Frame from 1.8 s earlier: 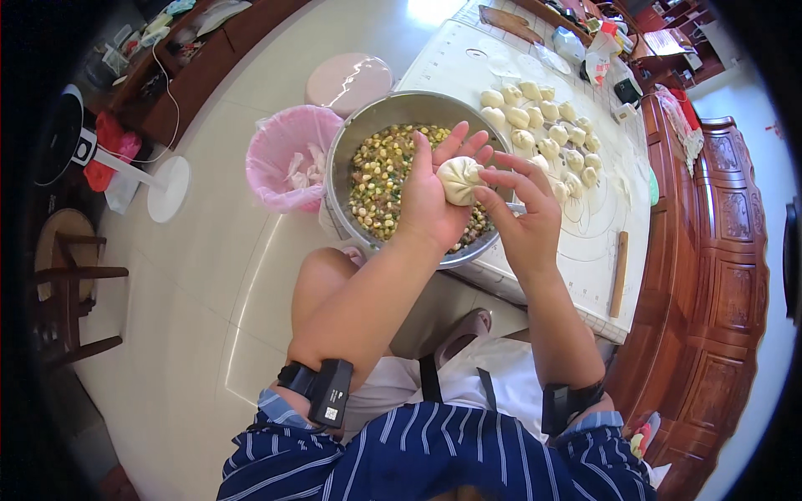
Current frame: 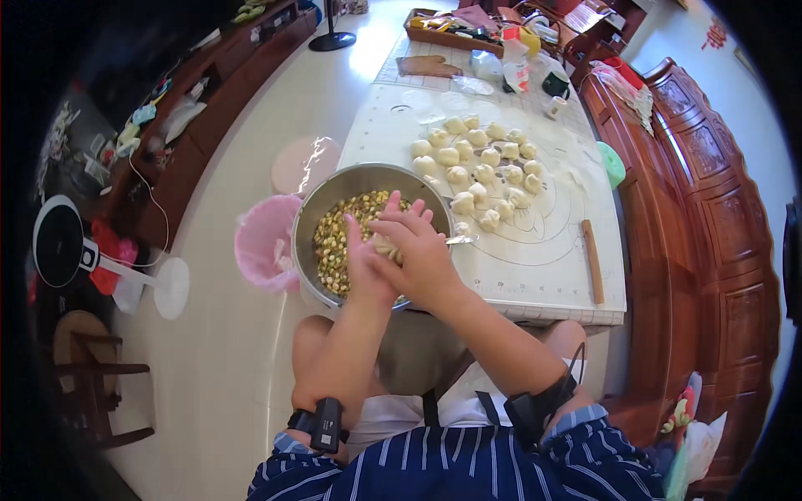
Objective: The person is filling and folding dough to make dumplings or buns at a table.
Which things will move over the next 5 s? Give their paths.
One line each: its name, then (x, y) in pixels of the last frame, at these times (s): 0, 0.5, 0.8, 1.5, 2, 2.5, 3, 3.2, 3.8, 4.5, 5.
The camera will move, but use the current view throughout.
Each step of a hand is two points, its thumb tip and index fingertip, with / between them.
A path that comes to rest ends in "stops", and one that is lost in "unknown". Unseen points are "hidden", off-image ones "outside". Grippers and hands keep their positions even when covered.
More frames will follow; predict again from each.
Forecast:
pleated filled bun: (387, 248) (443, 118) (504, 115) (468, 87) (385, 116) stops
round perforated paper liner: (430, 118) (430, 118) (428, 117) (402, 134) (396, 131) (390, 128) (389, 119) (389, 119) (389, 119) (389, 119) hidden
left hand: (349, 216)/(401, 193) (390, 94)/(422, 109) (405, 118)/(396, 122) (389, 132)/(384, 135) (379, 132)/(375, 136) (378, 134)/(373, 138) (371, 126)/(370, 124) (376, 121)/(375, 112) (390, 134)/(389, 119) (200, 174)/(227, 167) (244, 325)/(286, 286)
right hand: (368, 261)/(388, 200) (446, 112)/(430, 113) (514, 108)/(498, 113) (472, 90)/(465, 92) (389, 131)/(383, 112) (394, 139)/(396, 110) (406, 132)/(407, 108) (414, 128)/(418, 112) (432, 124)/(435, 118) (568, 214)/(570, 207) (512, 274)/(515, 260)

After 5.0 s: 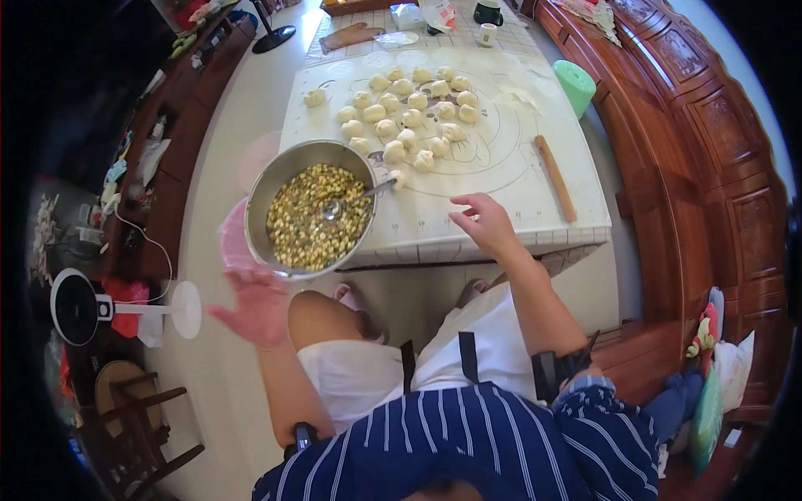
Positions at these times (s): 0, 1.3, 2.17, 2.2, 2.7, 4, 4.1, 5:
piece of white dough: hidden (477, 226) (463, 207) (463, 209) (472, 199) (457, 199) (461, 197) (495, 179)
left hand: (213, 312)/(234, 272) (454, 191)/(482, 197) (441, 177)/(463, 180) (442, 176)/(465, 180) (443, 171)/(468, 173) (433, 173)/(467, 169) (435, 174)/(470, 169) (444, 165)/(457, 169)
right hand: (458, 211)/(460, 196) (485, 201)/(490, 175) (511, 197)/(523, 163) (509, 185)/(521, 152) (498, 220)/(489, 180) (464, 207)/(466, 169) (452, 214)/(457, 175) (485, 202)/(498, 174)

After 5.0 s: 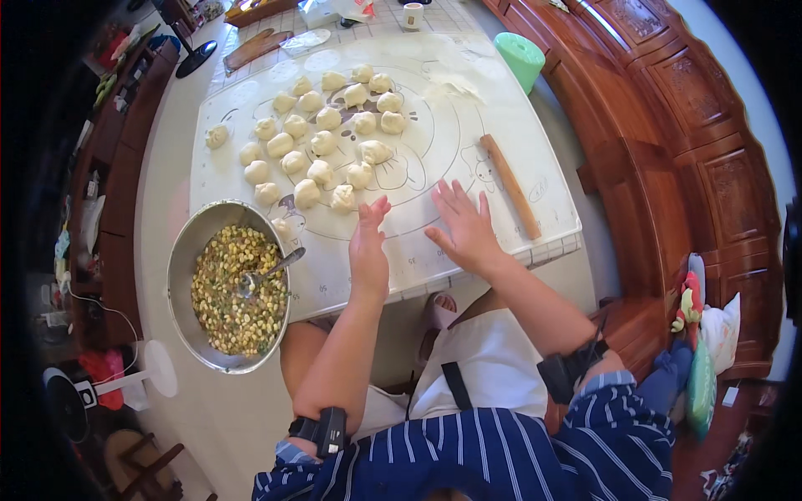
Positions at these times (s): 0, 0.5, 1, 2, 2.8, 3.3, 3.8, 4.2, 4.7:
piece of white dough: (430, 201) (455, 185) (455, 185) (463, 176) (445, 193) (440, 187) (447, 189) stops
left hand: (358, 205)/(380, 195) (357, 211)/(383, 195) (405, 193)/(409, 192) (381, 203)/(400, 198) (468, 245)/(450, 198) (452, 242)/(433, 199) (448, 247)/(426, 202) (458, 253)/(438, 204) (442, 247)/(422, 203)
right hand: (422, 227)/(435, 186) (436, 188)/(443, 149) (478, 129)/(479, 122) (447, 123)/(442, 115) (451, 125)/(469, 121) (433, 194)/(438, 151) (427, 132)/(432, 106) (446, 230)/(449, 179) (465, 204)/(475, 160)

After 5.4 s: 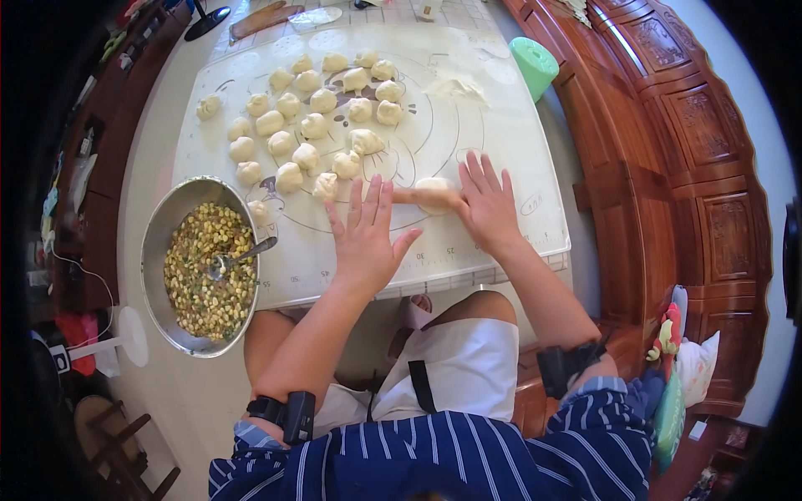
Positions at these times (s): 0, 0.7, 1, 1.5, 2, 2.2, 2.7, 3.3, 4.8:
wooden rolling pin: (439, 197) (428, 204) (430, 211) (440, 176) (457, 219) (486, 241) (572, 226) (522, 202) (489, 212)
right hand: (453, 198)/(462, 162) (439, 192)/(458, 156) (426, 199)/(450, 162) (426, 156)/(453, 125) (445, 226)/(454, 201) (464, 242)/(470, 225) (534, 233)/(551, 224) (497, 210)/(504, 194) (495, 223)/(507, 207)

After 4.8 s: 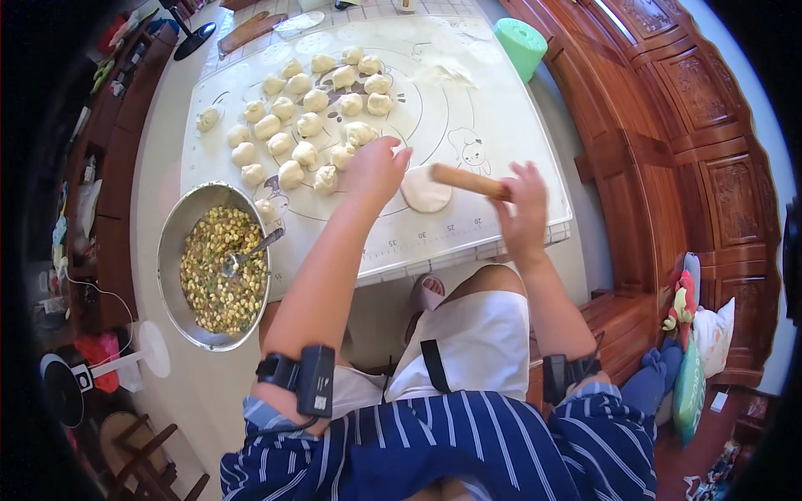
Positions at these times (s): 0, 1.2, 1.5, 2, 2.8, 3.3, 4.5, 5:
piece of white dough: (426, 189) (429, 192) (428, 194) (428, 194) (428, 194) (429, 195) (435, 219) (404, 282)
wooden rolling pin: (479, 184) (511, 172) (452, 185) (441, 193) (450, 199) (476, 201) (497, 174) (497, 174)
left hand: (409, 152)/(397, 146) (415, 176)/(406, 177) (382, 192)/(371, 179) (385, 211)/(378, 187) (373, 204)/(362, 182) (417, 174)/(400, 162) (412, 202)/(418, 181) (407, 257)/(405, 239)
right hand: (493, 198)/(503, 182) (515, 195)/(528, 181) (470, 194)/(475, 176) (452, 181)/(465, 149) (444, 203)/(455, 170) (487, 211)/(494, 197) (458, 197)/(449, 190) (424, 251)/(403, 233)

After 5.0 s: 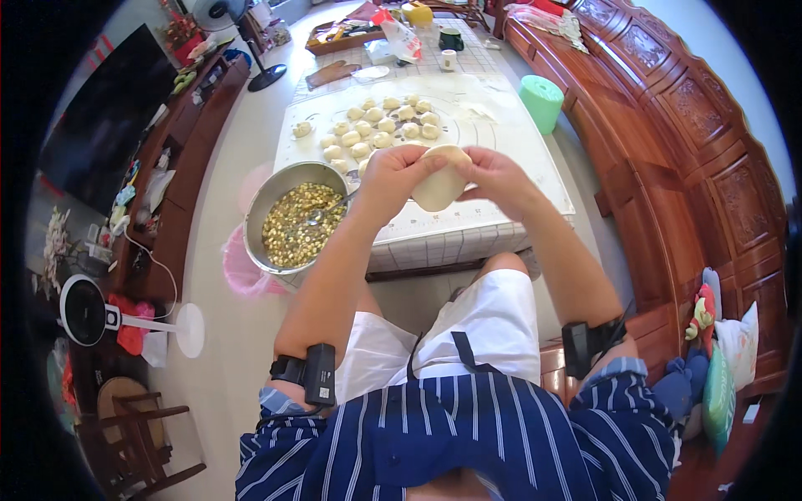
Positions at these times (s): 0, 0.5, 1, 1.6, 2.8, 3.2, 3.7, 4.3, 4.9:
piece of white dough: (440, 178) (395, 176) (387, 209) (343, 272) (277, 216) (272, 214) (267, 215) (300, 213) (293, 215)
metal spoon: (333, 207) (333, 207) (333, 207) (333, 207) (326, 179) (346, 191) (350, 185) (331, 183) (305, 192)
left hand: (442, 162)/(441, 167) (373, 160)/(384, 157) (375, 186)/(387, 182) (315, 279)/(342, 230) (265, 210)/(270, 204) (245, 214)/(264, 199) (240, 216)/(257, 200) (268, 203)/(300, 190) (262, 206)/(293, 192)
right hand: (450, 161)/(441, 166) (416, 143)/(407, 148) (388, 182)/(390, 190) (341, 257)/(343, 244) (333, 165)/(331, 166) (343, 171)/(341, 179) (368, 161)/(361, 167) (349, 153)/(341, 161) (330, 190)/(316, 190)

